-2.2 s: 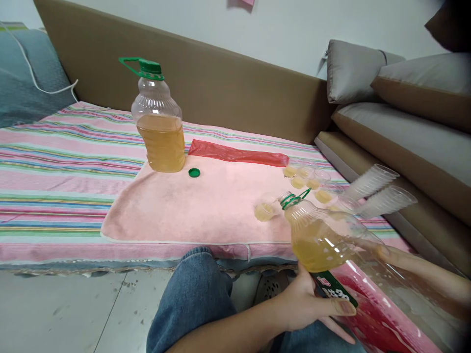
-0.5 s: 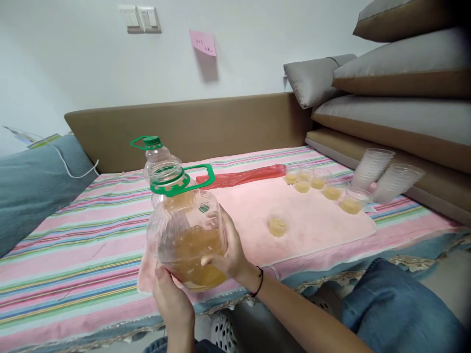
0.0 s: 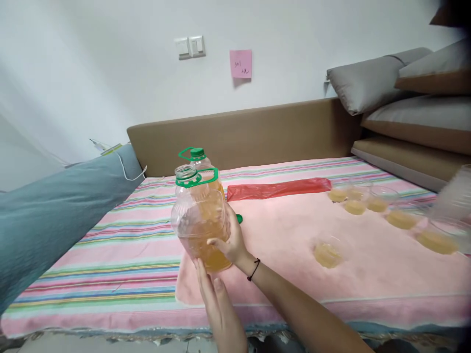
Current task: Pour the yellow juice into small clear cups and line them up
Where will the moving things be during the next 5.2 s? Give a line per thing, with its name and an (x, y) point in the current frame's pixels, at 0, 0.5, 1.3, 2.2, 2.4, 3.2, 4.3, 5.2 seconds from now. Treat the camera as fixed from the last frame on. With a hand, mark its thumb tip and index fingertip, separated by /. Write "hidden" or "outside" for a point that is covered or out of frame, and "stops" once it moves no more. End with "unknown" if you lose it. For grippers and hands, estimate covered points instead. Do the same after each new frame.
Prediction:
small clear plastic cup: (329, 252) (329, 252) (329, 252) (365, 217) (382, 211) (382, 210) (376, 208) (376, 208)
left hand: (212, 275)/(196, 259) (224, 264)/(206, 251) (298, 257)/(282, 238) (376, 228)/(367, 208) (390, 219)/(387, 201) (391, 216)/(390, 201) outside outside
right hand: (205, 243)/(225, 202) (201, 244)/(226, 206) (370, 243)/(361, 233) (388, 231)/(374, 213) (401, 223)/(385, 207) (397, 220)/(390, 207) outside outside

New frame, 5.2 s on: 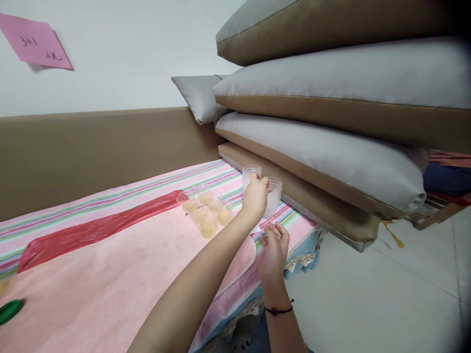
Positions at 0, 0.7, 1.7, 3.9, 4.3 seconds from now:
small clear plastic cup: hidden (273, 188) (270, 180) (137, 317) (137, 317)
left hand: (267, 188)/(270, 189) (271, 183)/(274, 183) (268, 173)/(270, 173) unknown

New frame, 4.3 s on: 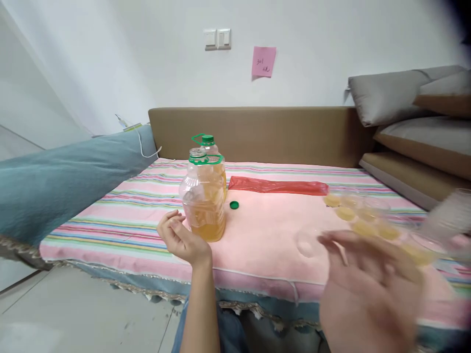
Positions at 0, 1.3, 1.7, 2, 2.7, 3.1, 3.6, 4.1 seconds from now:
large open juice bottle with pink label: (204, 199) (238, 213) (380, 301) outside outside outside (469, 350) (462, 346)
left hand: (174, 221)/(186, 219) (194, 212)/(210, 203) (314, 301)/(331, 259) outside/(423, 337) outside outside outside outside/(464, 350)

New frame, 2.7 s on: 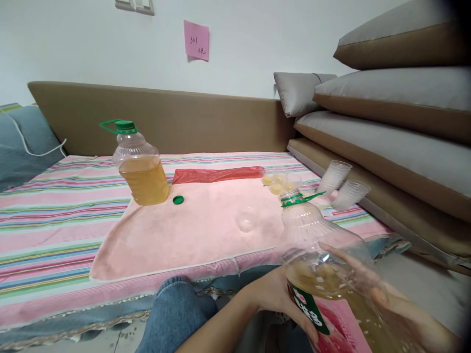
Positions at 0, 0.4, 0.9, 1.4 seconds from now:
large open juice bottle with pink label: (339, 289) (338, 280) (326, 272) (323, 271)
left hand: outside/(353, 293) outside/(342, 272) (328, 350)/(332, 278) (324, 325)/(326, 272)
right hand: (367, 280)/(326, 247) (354, 265)/(323, 240) (341, 256)/(317, 238) (333, 252)/(311, 238)

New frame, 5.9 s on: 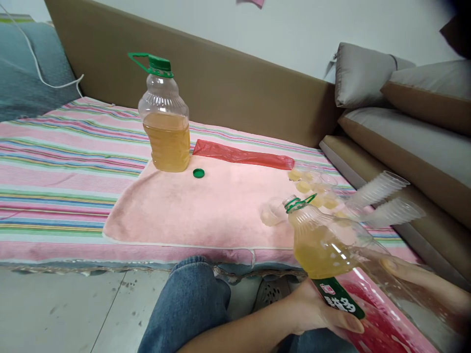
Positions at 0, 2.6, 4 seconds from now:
large open juice bottle with pink label: (357, 284) (360, 274) (194, 169)
left hand: (368, 342)/(362, 297) (359, 324)/(356, 273) (97, 192)/(117, 182)

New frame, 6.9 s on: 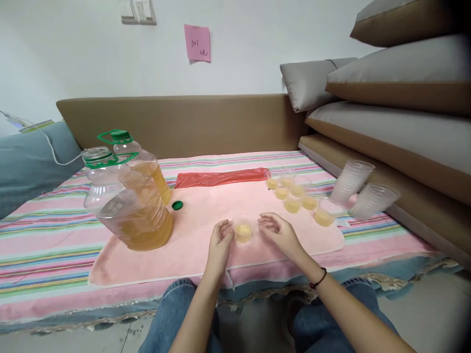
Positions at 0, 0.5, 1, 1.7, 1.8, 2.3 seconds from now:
small clear plastic cup: (244, 230) (244, 230) (268, 223) (301, 216) (303, 217) (306, 217)
left hand: (233, 231)/(229, 222) (238, 235)/(239, 224) (264, 230)/(264, 213) (302, 221)/(302, 206) stops
right hand: (261, 226)/(259, 218) (248, 236)/(250, 224) (275, 225)/(278, 214) (307, 217)/(310, 210) (309, 217)/(312, 210) (310, 217)/(315, 210)

